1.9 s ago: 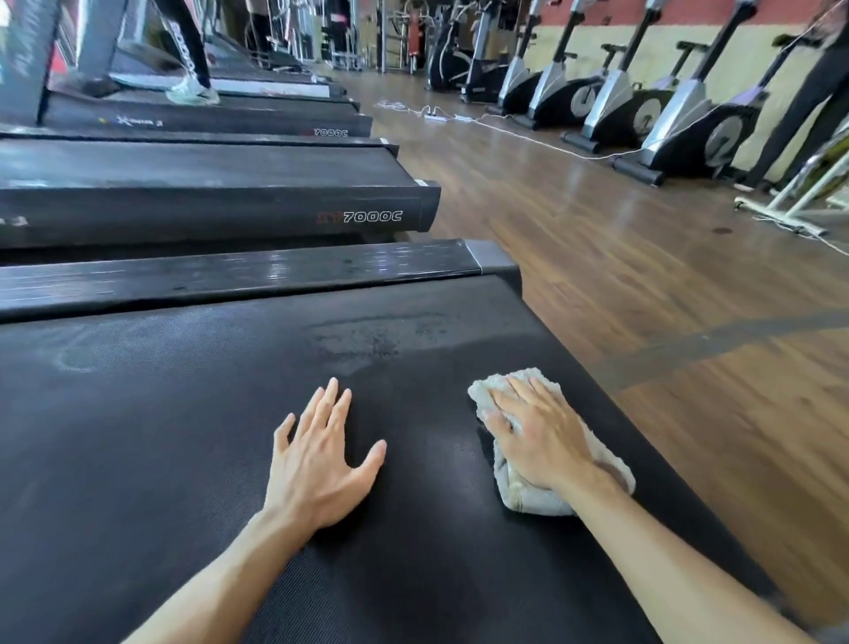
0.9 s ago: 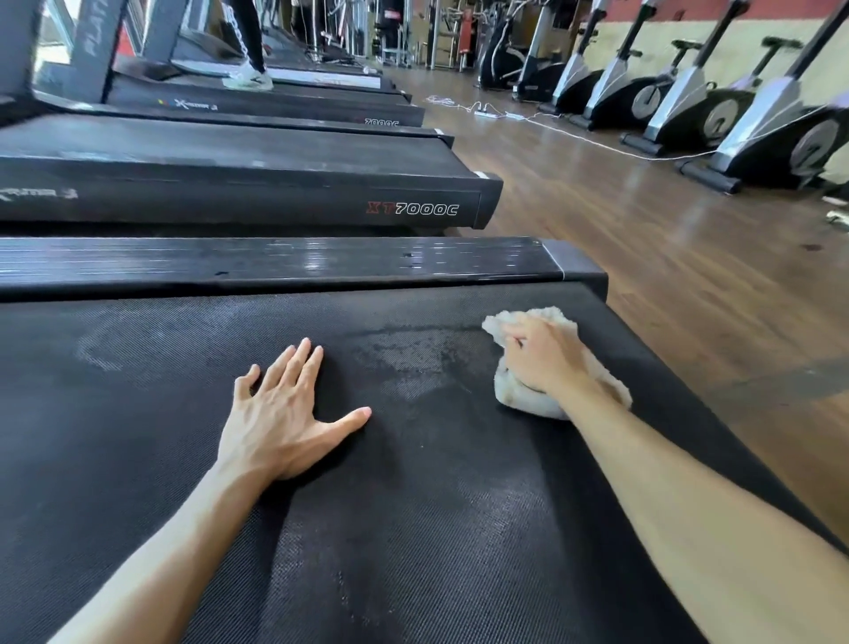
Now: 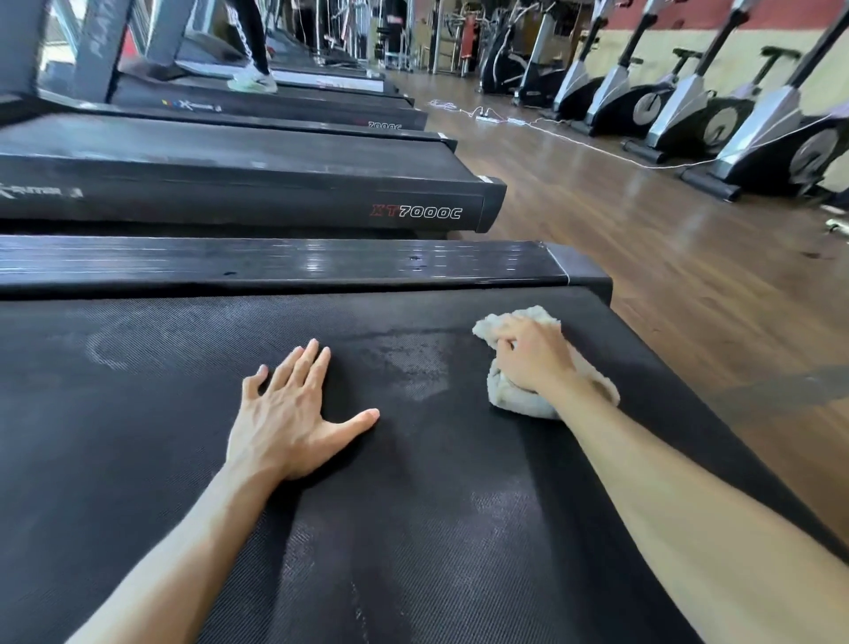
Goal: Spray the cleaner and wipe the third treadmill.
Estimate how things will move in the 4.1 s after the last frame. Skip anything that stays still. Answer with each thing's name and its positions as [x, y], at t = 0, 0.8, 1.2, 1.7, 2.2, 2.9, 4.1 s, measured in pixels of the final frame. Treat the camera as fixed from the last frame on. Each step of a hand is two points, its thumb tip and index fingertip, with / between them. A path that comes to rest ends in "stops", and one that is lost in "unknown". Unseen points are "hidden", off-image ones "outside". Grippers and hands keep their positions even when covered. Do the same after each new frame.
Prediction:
light gray cleaning cloth: [539, 364] [538, 380] [534, 406] [514, 382] [515, 366] [410, 371] [459, 359]
left hand: [374, 408]/[326, 341] [375, 409]/[324, 342] [377, 414]/[323, 341] [381, 418]/[323, 342] [379, 419]/[321, 343] [378, 420]/[315, 340] [335, 391]/[260, 320]
right hand: [512, 339]/[503, 354] [506, 360]/[486, 366] [499, 389]/[473, 391] [481, 365]/[459, 368] [482, 349]/[466, 355] [377, 362]/[364, 358] [432, 337]/[420, 336]

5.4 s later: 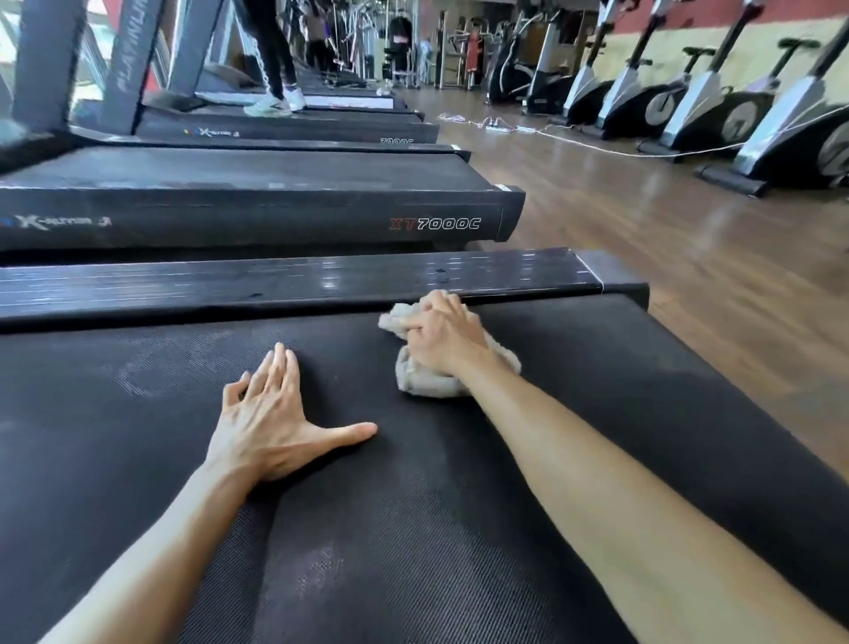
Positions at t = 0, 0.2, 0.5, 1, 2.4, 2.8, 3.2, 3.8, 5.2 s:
light gray cleaning cloth: [444, 348] [574, 341] [433, 368] [678, 361] [641, 360] [649, 364] [661, 367] [635, 358] [636, 336]
left hand: [375, 423]/[286, 343] [375, 424]/[288, 346] [381, 422]/[299, 345] [585, 397]/[521, 335] [605, 411]/[516, 335] [604, 411]/[516, 335] [603, 410]/[517, 332] [600, 409]/[517, 329] [601, 416]/[504, 335]
right hand: [421, 328]/[423, 320] [544, 316]/[555, 312] [401, 355]/[399, 351] [649, 334]/[636, 340] [610, 335]/[588, 331] [618, 341]/[592, 339] [629, 343]/[595, 335] [607, 333]/[579, 336] [610, 315]/[591, 309]

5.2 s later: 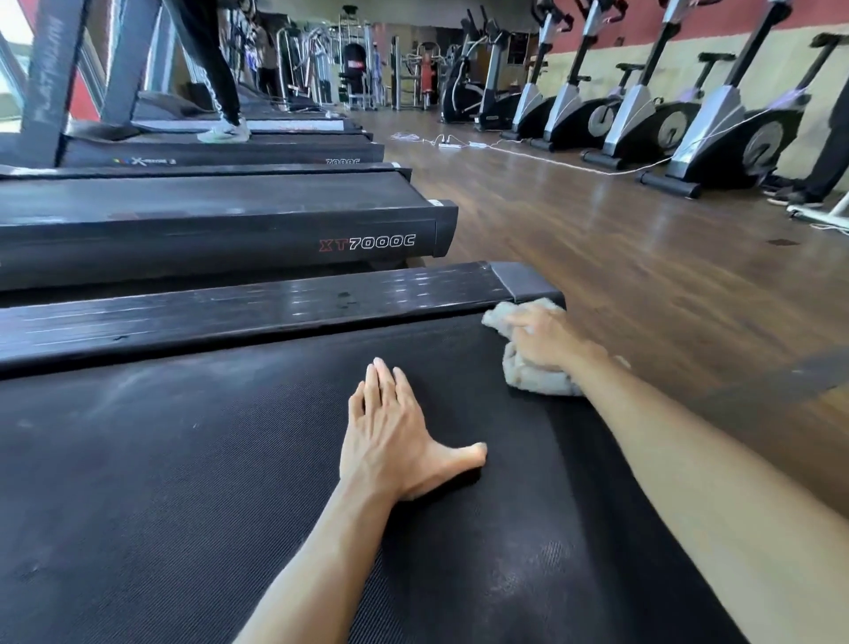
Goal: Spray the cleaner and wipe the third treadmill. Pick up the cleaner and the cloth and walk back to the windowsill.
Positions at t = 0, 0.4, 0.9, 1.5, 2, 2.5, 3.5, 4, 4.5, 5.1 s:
light gray cleaning cloth: [547, 349] [517, 364] [607, 428] outside [455, 444] outside hidden hidden hidden hidden
left hand: [486, 447]/[393, 362] [485, 449]/[393, 362] [380, 510]/[307, 410] unknown
right hand: [518, 328]/[502, 324] [483, 347]/[464, 348] [568, 397]/[552, 393] outside [420, 414]/[409, 409] [40, 634]/[43, 617] unknown

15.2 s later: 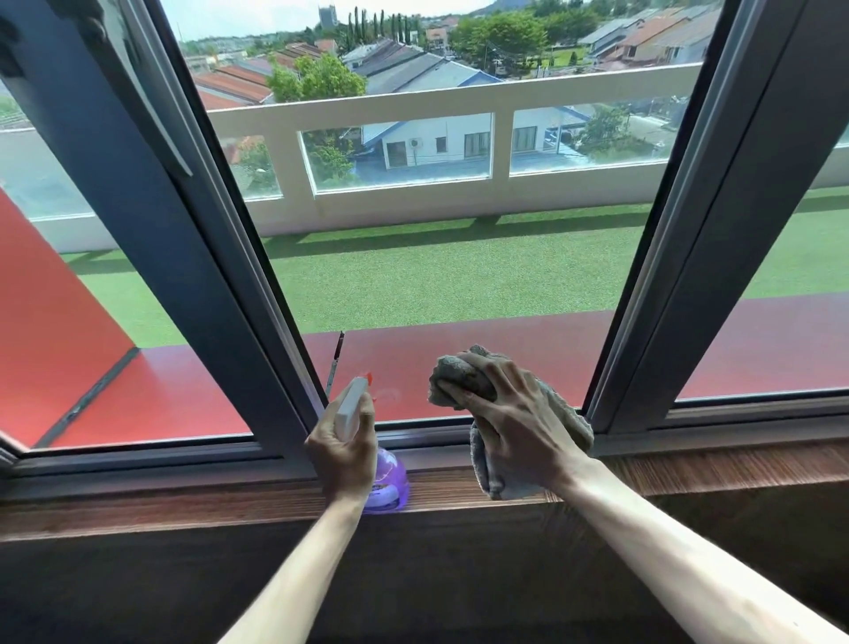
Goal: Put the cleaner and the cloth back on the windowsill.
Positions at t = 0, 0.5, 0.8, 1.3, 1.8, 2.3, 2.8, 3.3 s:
light gray cleaning cloth: hidden [511, 420] [520, 378] [503, 388] [489, 401] [492, 436] [475, 466] [469, 464]

